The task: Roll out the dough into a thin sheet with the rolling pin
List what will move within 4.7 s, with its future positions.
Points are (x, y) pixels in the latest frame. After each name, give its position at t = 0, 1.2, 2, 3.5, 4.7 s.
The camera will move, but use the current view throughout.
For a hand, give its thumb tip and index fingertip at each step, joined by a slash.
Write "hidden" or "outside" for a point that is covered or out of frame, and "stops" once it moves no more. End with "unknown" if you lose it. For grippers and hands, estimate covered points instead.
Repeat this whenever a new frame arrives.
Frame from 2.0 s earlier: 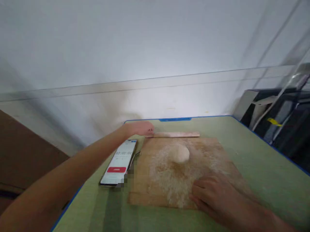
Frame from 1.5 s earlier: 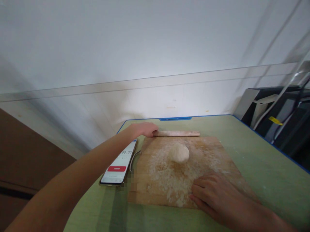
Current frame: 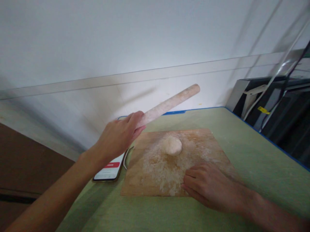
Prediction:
wooden rolling pin: (162, 108) (174, 138) (174, 141) (173, 147) (171, 141)
left hand: (142, 126)/(139, 120) (161, 144)/(154, 139) (162, 144)/(151, 140) (163, 146)/(155, 150) (153, 150)/(149, 143)
right hand: (186, 184)/(191, 192) (194, 140)/(191, 142) (196, 143)/(191, 142) (195, 154)/(190, 157) (190, 149)/(188, 150)

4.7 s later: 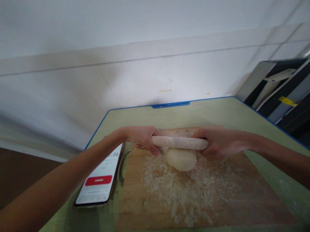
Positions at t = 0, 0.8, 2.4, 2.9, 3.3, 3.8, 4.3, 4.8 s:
wooden rolling pin: (178, 142) (179, 144) (180, 149) (179, 154) (179, 161) (181, 174) (182, 183) (184, 196)
piece of pale dough: (181, 157) (183, 159) (181, 166) (180, 168) (181, 164) (182, 165) (182, 166) (184, 168)
left hand: (158, 158)/(152, 149) (162, 161)/(156, 154) (167, 154)/(153, 151) unknown

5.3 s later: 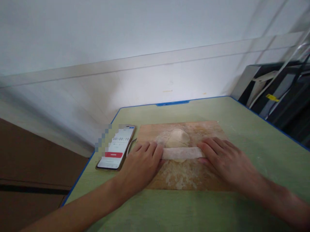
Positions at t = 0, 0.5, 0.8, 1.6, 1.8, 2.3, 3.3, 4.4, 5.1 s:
wooden rolling pin: (179, 153) (177, 136) (176, 131) (177, 136) (176, 134) (190, 116) (190, 112) (182, 141) (172, 139)
piece of pale dough: (178, 144) (176, 141) (175, 140) (176, 140) (176, 140) (178, 138) (186, 142) (185, 144) (182, 143)
left hand: (161, 156)/(157, 154) (164, 128)/(157, 138) (162, 122)/(158, 131) (167, 142)/(160, 143) (162, 146)/(161, 137) (182, 149)/(178, 124) (201, 165)/(194, 130) (169, 179)/(186, 157) (164, 174)/(178, 156)
right hand: (199, 157)/(201, 151) (186, 139)/(191, 134) (183, 127)/(188, 128) (186, 140)/(192, 134) (190, 136)/(197, 136) (203, 124)/(211, 130) (204, 121)/(209, 126) (179, 127)/(178, 129) (167, 123)/(176, 129)

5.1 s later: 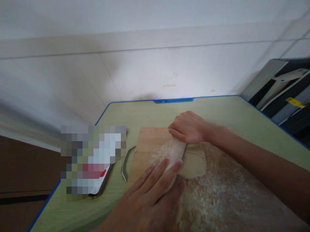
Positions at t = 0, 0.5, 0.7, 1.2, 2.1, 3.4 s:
wooden rolling pin: (175, 155) (168, 154) (171, 153) (184, 147) (191, 164) (188, 172)
left hand: (167, 214)/(185, 186) (153, 203)/(176, 173) (145, 200)/(176, 175) (165, 155)/(169, 146) (170, 154)/(163, 154) (171, 180)/(159, 166)
right hand: (169, 130)/(178, 136) (163, 129)/(173, 133) (170, 129)/(178, 134) (204, 140)/(211, 147) (207, 191)/(217, 175) (213, 188)/(212, 171)

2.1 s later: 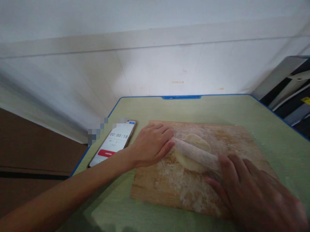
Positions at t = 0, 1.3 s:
wooden rolling pin: (195, 153) (192, 159)
left hand: (176, 142)/(169, 143) (175, 165)/(165, 153)
right hand: (208, 177)/(219, 165) (214, 171)/(214, 160)

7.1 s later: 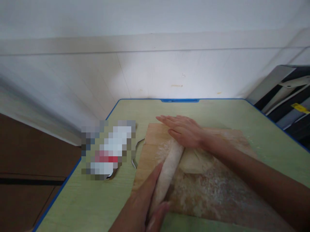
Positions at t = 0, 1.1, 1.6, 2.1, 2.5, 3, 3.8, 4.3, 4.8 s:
wooden rolling pin: (171, 162) (203, 152) (206, 148) (216, 152) (197, 143) (191, 140) (192, 145) (192, 149) (192, 160)
piece of pale dough: (194, 159) (190, 152) (189, 149) (189, 150) (190, 149) (190, 151) (192, 155) stops
left hand: (163, 198)/(163, 165) (196, 123)/(189, 121) (203, 121)/(197, 120) (207, 118)/(198, 121) (187, 127)/(165, 131) (175, 126)/(164, 135) (175, 135)/(172, 129) (177, 143)/(171, 127) (183, 166)/(171, 138)
right hand: (169, 128)/(157, 117) (212, 168)/(211, 157) (217, 163)/(207, 149) (217, 159)/(211, 152) (213, 157)/(203, 145) (205, 147)/(200, 134) (208, 149)/(205, 128) (212, 157)/(209, 132) (216, 174)/(213, 143)

